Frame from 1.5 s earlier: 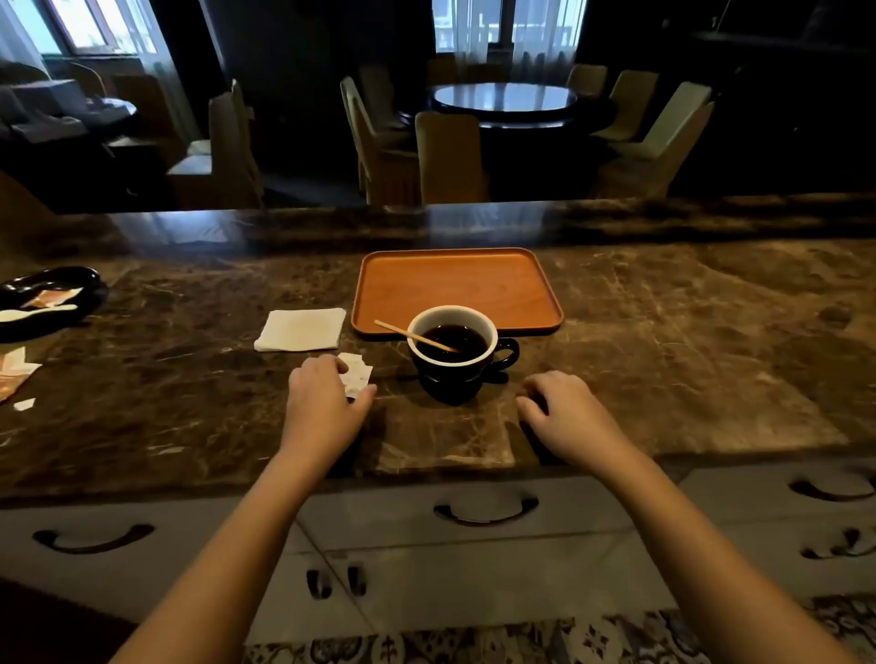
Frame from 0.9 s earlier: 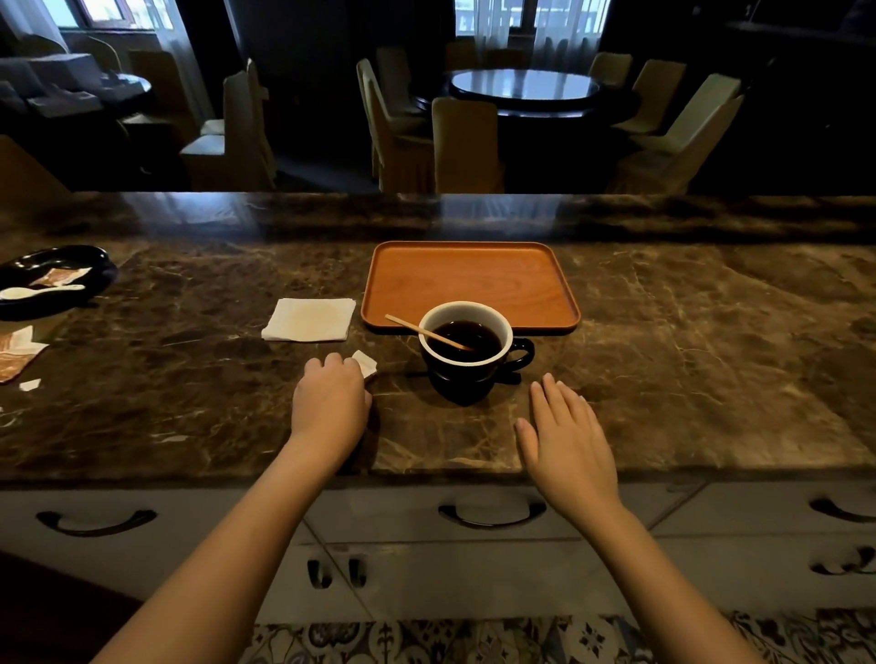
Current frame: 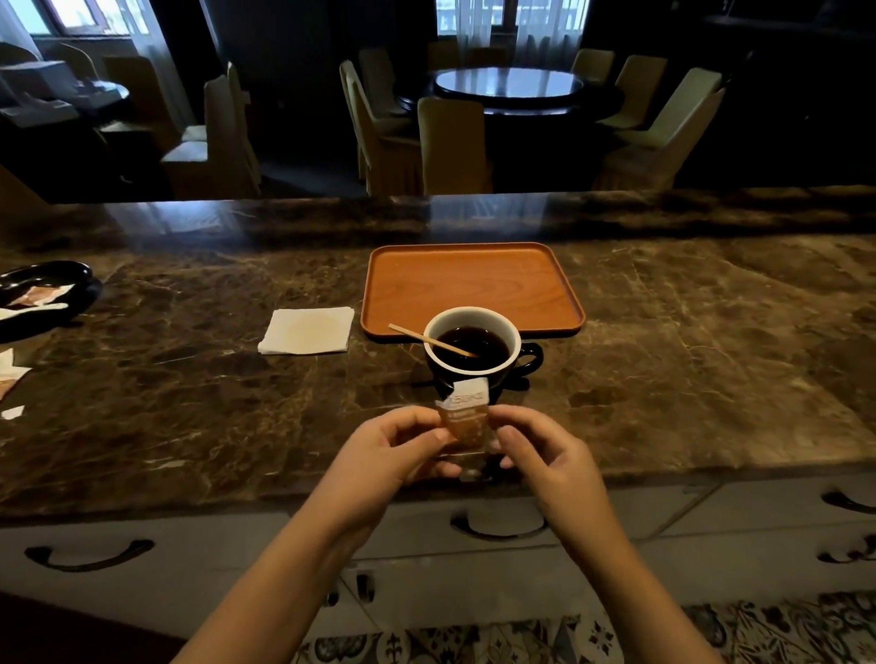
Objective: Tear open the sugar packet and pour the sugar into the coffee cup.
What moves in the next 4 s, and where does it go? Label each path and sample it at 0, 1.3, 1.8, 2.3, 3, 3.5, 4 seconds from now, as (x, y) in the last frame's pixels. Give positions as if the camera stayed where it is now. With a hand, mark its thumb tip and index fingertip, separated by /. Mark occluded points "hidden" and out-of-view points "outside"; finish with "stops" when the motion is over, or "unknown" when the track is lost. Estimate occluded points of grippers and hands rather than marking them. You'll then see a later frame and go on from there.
brown and white sugar packet: (465, 415) (502, 271) (491, 281) (496, 287) (489, 290) (482, 281) (482, 280)
left hand: (445, 431)/(463, 424) (503, 279)/(501, 268) (495, 285)/(486, 293) (495, 292)/(488, 302) (477, 298)/(475, 305) stops
right hand: (496, 429)/(483, 411) (510, 281)/(506, 289) (501, 290)/(500, 293) (506, 290)/(507, 293) (499, 291)/(501, 295) (497, 286)/(495, 295) (495, 284)/(497, 294)

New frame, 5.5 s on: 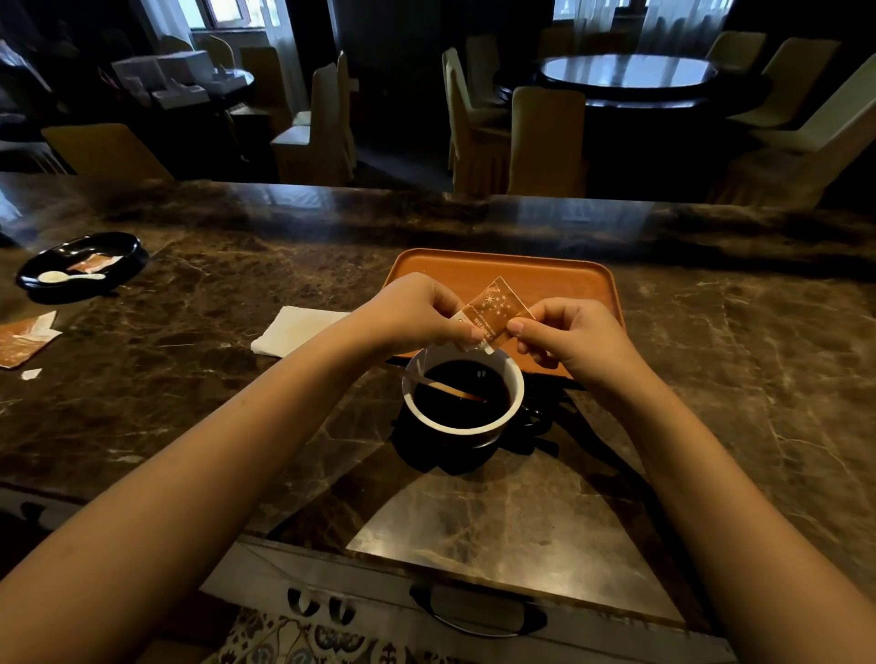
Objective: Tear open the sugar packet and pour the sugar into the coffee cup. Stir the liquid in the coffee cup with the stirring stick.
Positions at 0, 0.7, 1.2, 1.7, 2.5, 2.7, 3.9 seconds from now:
brown and white sugar packet: (494, 311) (490, 311) (490, 306) (483, 295) (290, 370) (293, 413) (300, 393)
wooden stirring stick: (437, 385) (437, 385) (437, 385) (437, 385) (437, 385) (430, 356) (529, 395)
left hand: (487, 332)/(481, 342) (484, 332)/(478, 341) (463, 303)/(477, 295) (464, 273)/(471, 269) (285, 363)/(283, 380) (293, 402)/(290, 422) (398, 468)/(397, 402)
right hand: (507, 320)/(508, 335) (504, 319)/(505, 336) (502, 312)/(499, 332) (501, 302)/(491, 294) (368, 370)/(378, 339) (377, 365)/(385, 363) (508, 378)/(487, 391)

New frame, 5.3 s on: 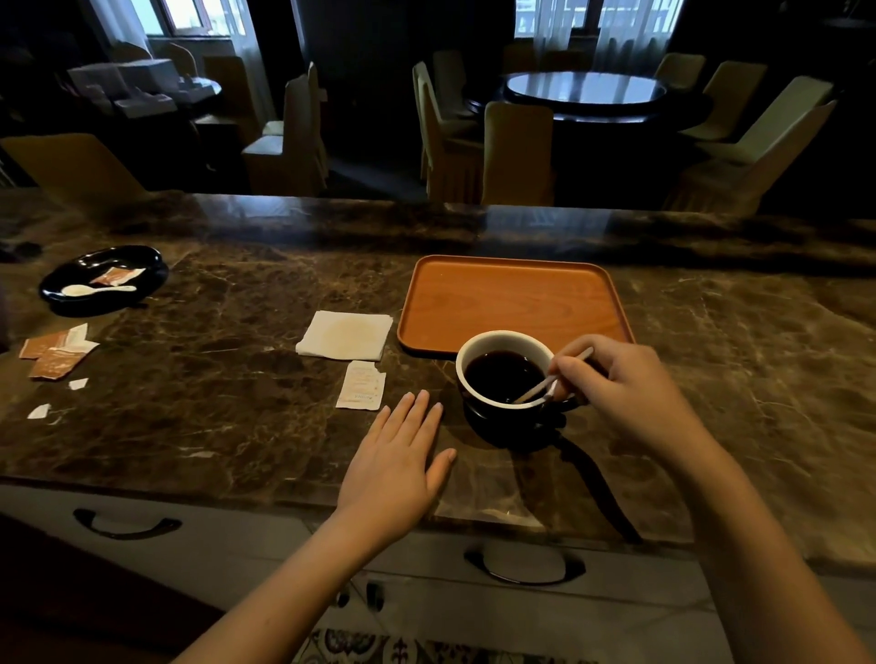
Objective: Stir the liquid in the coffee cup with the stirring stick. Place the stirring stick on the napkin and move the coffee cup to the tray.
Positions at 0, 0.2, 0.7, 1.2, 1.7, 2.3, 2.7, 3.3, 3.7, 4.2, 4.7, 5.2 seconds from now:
wooden stirring stick: (553, 376) (566, 359) (531, 378) (554, 348) (535, 340) (539, 339) (437, 329) (332, 350) (327, 371) stops
left hand: (452, 444)/(441, 391) (451, 445)/(440, 392) (451, 443)/(442, 392) (452, 443)/(441, 392) (453, 445)/(441, 393) (362, 411)/(348, 366) (292, 424)/(264, 385) (289, 425)/(264, 387) (290, 426)/(265, 387) (406, 413)/(385, 360) (462, 414)/(445, 369) (461, 416)/(445, 371)
right hand: (554, 355)/(541, 367) (570, 335)/(561, 349) (538, 366)/(522, 370) (558, 330)/(546, 335) (551, 332)/(533, 331) (553, 340)/(537, 331) (438, 342)/(426, 320) (298, 398)/(311, 375) (313, 416)/(317, 382) (492, 385)/(496, 358) (563, 375)/(552, 398) (561, 371)/(567, 401)

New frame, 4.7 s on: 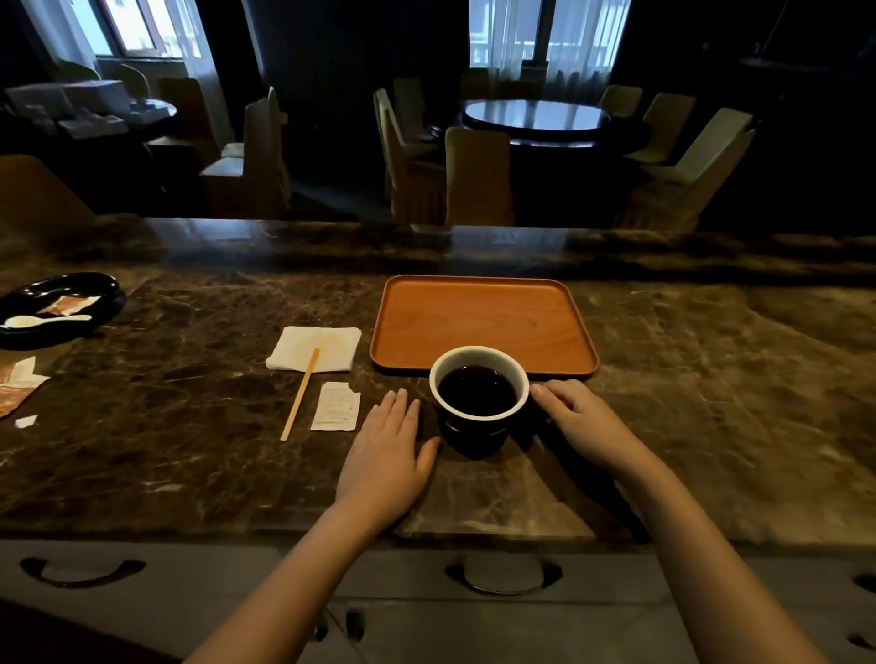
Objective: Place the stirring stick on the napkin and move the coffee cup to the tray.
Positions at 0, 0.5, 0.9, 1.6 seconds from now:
black coffee cup with white rim: (478, 396) (478, 391) (496, 321) (477, 306)
right hand: (531, 385)/(522, 408) (529, 382)/(536, 411) (541, 318)/(538, 340) (518, 298)/(514, 321)

